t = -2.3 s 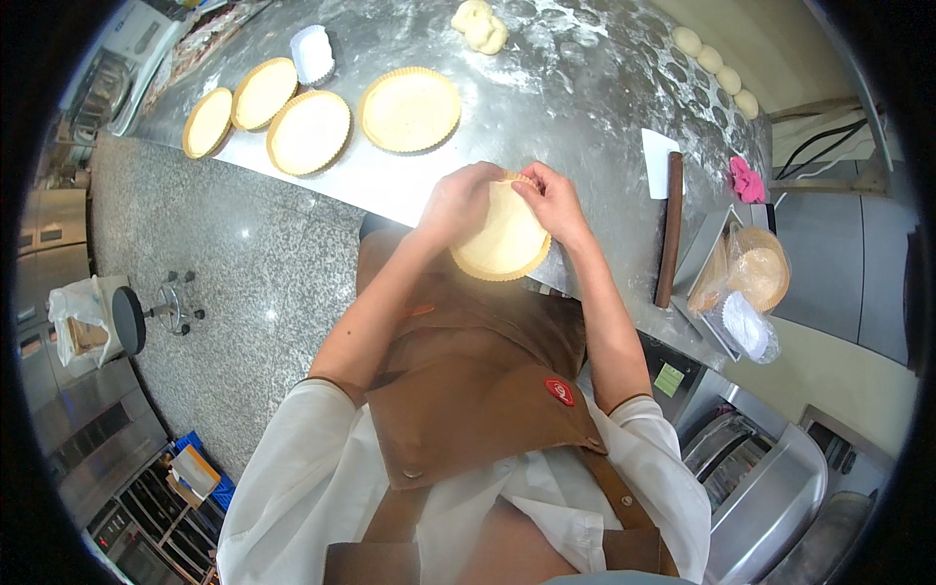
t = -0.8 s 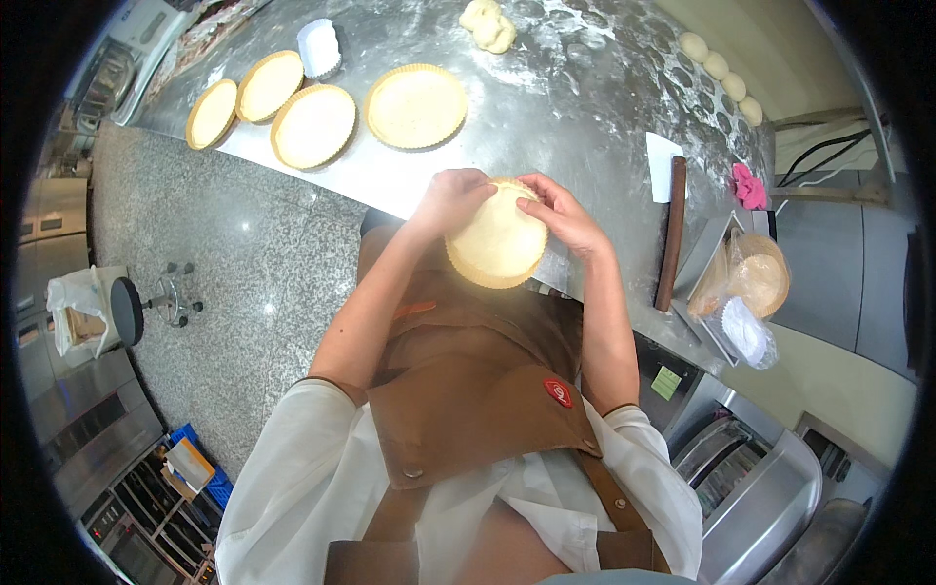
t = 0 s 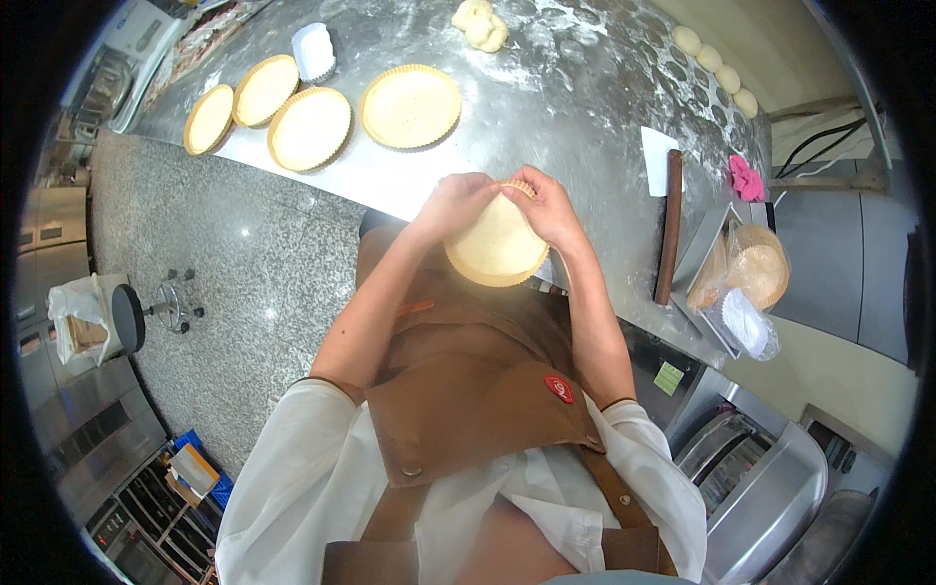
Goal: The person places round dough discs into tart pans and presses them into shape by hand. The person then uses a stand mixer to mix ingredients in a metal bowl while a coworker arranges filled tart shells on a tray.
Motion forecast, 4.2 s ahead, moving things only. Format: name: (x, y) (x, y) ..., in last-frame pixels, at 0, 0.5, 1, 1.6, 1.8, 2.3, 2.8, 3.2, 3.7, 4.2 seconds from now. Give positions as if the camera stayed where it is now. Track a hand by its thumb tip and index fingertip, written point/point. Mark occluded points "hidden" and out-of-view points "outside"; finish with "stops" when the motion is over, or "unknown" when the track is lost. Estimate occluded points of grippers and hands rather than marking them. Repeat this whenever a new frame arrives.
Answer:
right hand: (505, 189)/(508, 190) (508, 194)/(508, 195) (521, 190)/(514, 187) (527, 184)/(520, 189) (518, 185)/(514, 189) (523, 181)/(522, 189) (529, 185)/(523, 186) (521, 186)/(515, 186) (508, 191)/(510, 196) (517, 188)/(511, 190)

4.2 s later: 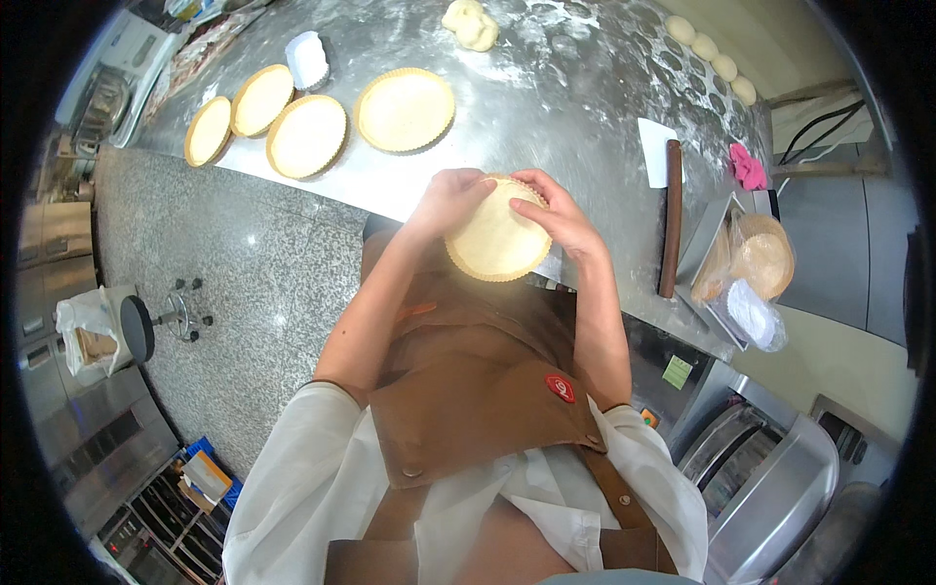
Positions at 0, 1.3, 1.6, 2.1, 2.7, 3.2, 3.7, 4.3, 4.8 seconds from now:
dough-lined tart pan: (499, 228) (506, 225) (503, 229) (497, 230) (499, 231) (500, 227) (495, 225) (497, 226) (508, 206)
left hand: (493, 185)/(492, 192) (495, 187)/(492, 190) (493, 186)/(494, 191) (492, 188)/(493, 191) (488, 189)/(490, 192) (492, 186)/(492, 190) (491, 184)/(492, 188) (489, 184)/(489, 188) (491, 180)/(492, 166)
right hand: (514, 186)/(509, 188) (520, 183)/(518, 182) (517, 188)/(512, 181) (513, 187)/(507, 190) (513, 190)/(508, 188) (515, 184)/(511, 183) (512, 184)/(508, 182) (513, 183)/(511, 185) (547, 170)/(539, 165)

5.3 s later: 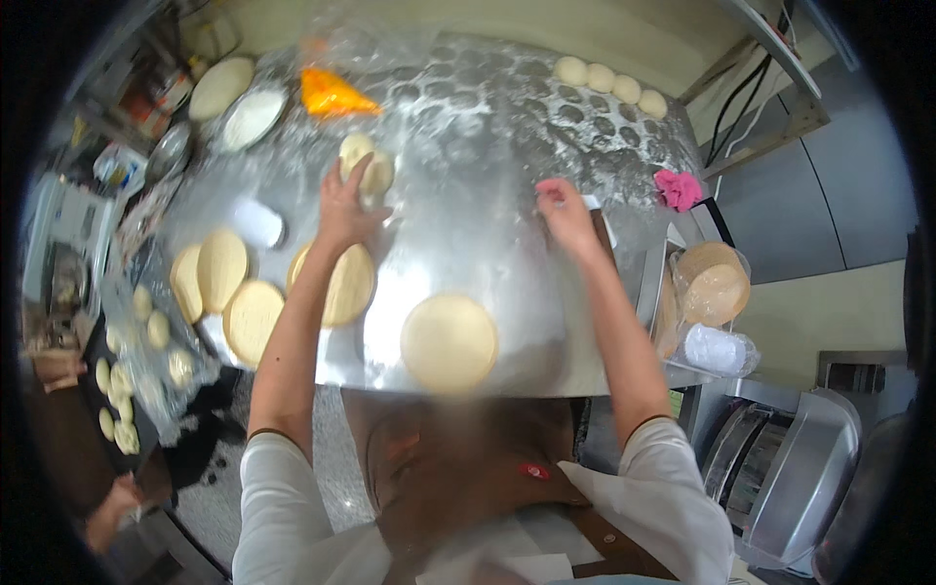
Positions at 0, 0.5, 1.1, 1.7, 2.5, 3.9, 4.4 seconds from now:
lump of dough scraps: (366, 164) (530, 77) (513, 81) (83, 466) (156, 419) stops
bunch of dough balls: (613, 83) (613, 83) (534, 50) (97, 436) (140, 444) stops
large mass of dough: (221, 88) (221, 88) (221, 88) (221, 88) (214, 90) (158, 148) (150, 432)
left hand: (385, 207)/(374, 159) (530, 75)/(536, 37) (505, 79)/(494, 48) (106, 464)/(85, 470) (160, 244)/(163, 234) (117, 239)/(146, 195) (170, 451)/(164, 423)
right hand: (545, 199)/(543, 188) (631, 111)/(645, 99) (552, 67)/(549, 54) (118, 451)/(99, 431) (237, 102)/(230, 63) (183, 35)/(184, 48) (187, 465)/(154, 463)

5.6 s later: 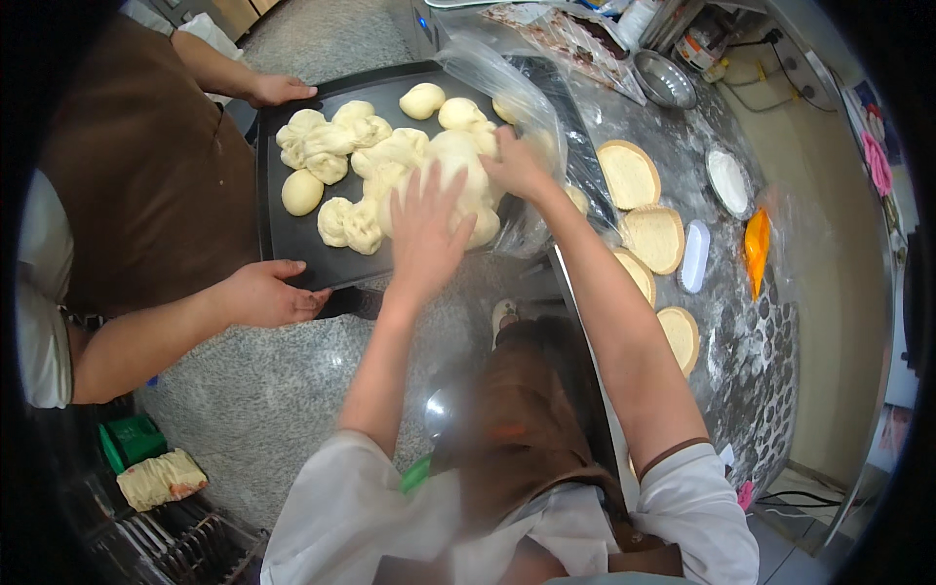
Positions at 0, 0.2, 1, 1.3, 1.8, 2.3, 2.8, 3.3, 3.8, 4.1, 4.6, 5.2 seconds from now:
dough-lined tart pan: (662, 444) (662, 444) (662, 444) (662, 444) (661, 449) (644, 443) (645, 456) stops
large mass of dough: (443, 195) (448, 195) (448, 170) (479, 221) stops
left hand: (454, 216)/(446, 179) (457, 217)/(458, 179) (459, 167)/(465, 139) (524, 144)/(532, 119) (653, 419)/(664, 419) (664, 416)/(661, 409) (665, 442)/(659, 435) (666, 432)/(659, 426) (670, 432)/(661, 429) (670, 430)/(662, 428) (673, 435)/(665, 430) (672, 441)/(663, 425)
right hand: (485, 162)/(502, 138) (483, 170)/(491, 140) (489, 166)/(494, 157) (503, 325)/(508, 315) (655, 477)/(664, 473) (664, 442)/(667, 438) (667, 441)/(663, 436) (675, 445)/(665, 439) (673, 449)/(662, 443) (673, 449)/(662, 444) (677, 450)/(666, 446) (662, 450)/(656, 443)

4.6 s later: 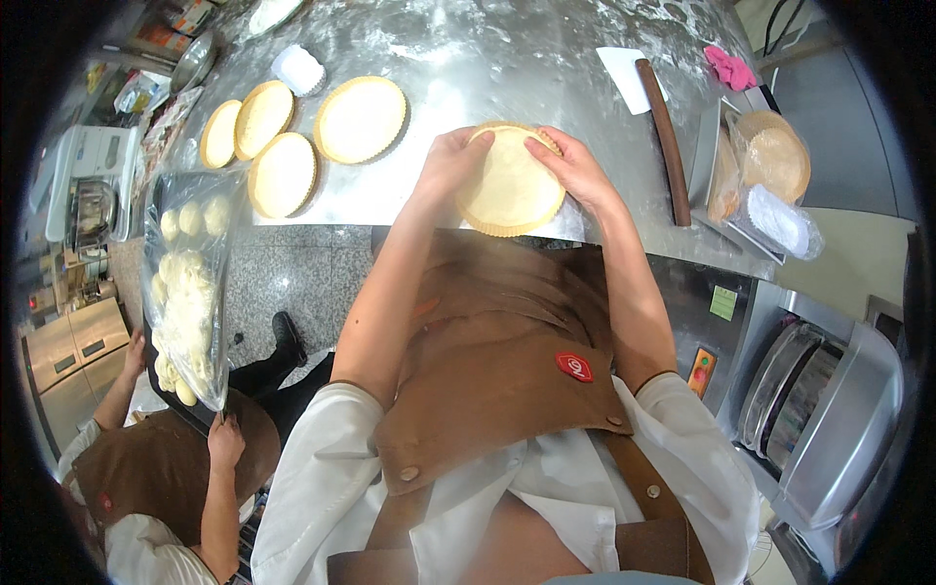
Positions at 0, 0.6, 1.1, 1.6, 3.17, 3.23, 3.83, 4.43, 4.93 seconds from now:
dough-lined tart pan: (510, 178) (514, 180) (513, 185) (509, 166) (501, 151) (501, 151) (501, 151) (489, 158) (493, 150)
left hand: (496, 134)/(498, 141) (493, 142)/(489, 141) (489, 143)/(491, 145) (479, 141)/(486, 138) (485, 166)/(490, 144) (488, 161)/(493, 138) (482, 176)/(488, 161) (461, 155)/(469, 126) (465, 192)/(472, 175)
right hand: (526, 135)/(520, 147) (533, 152)/(525, 155) (529, 142)/(522, 148) (541, 151)/(532, 154) (523, 171)/(521, 142) (523, 186)/(519, 161) (523, 164)/(518, 146) (509, 156)/(497, 130) (523, 188)/(512, 175)

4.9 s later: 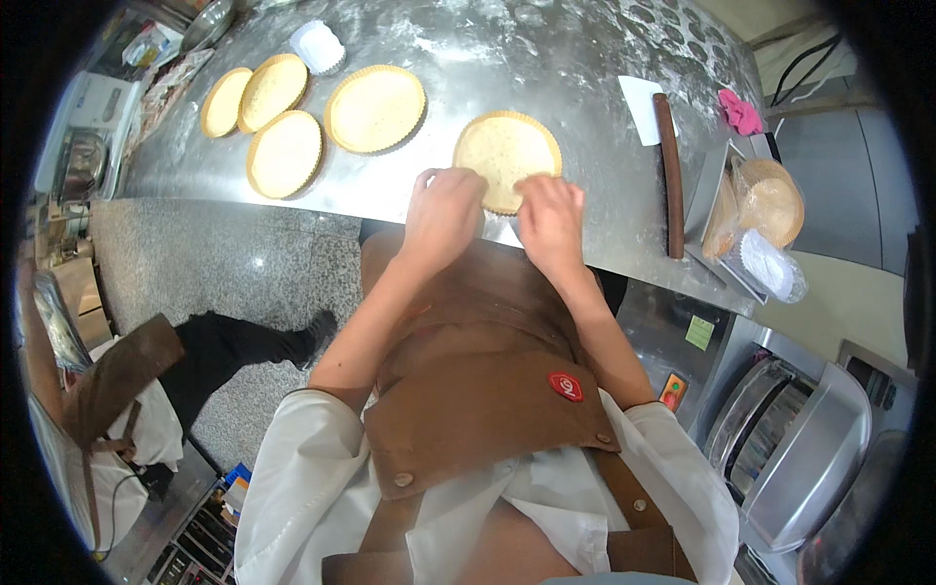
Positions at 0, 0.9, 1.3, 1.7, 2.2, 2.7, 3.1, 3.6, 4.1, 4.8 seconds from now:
dough-lined tart pan: (507, 161) (501, 170) (495, 177) (498, 175) (491, 173) (485, 163) (486, 162) (483, 156) (499, 158) (270, 178)
left hand: (473, 198)/(482, 182) (483, 176)/(489, 153) (485, 166)/(492, 142) (475, 171)/(485, 149) (468, 180)/(475, 149) (422, 166)/(411, 145) (443, 187)/(447, 165) (451, 187)/(455, 174) (456, 162)/(448, 160) (237, 206)/(251, 184)
right hand: (530, 202)/(521, 188) (530, 176)/(528, 156) (518, 168)/(507, 143) (527, 164)/(516, 137) (529, 174)/(516, 148) (546, 170)/(551, 147) (535, 169)/(529, 140) (496, 157)/(477, 139) (528, 166)/(534, 157) (461, 188)/(456, 172)

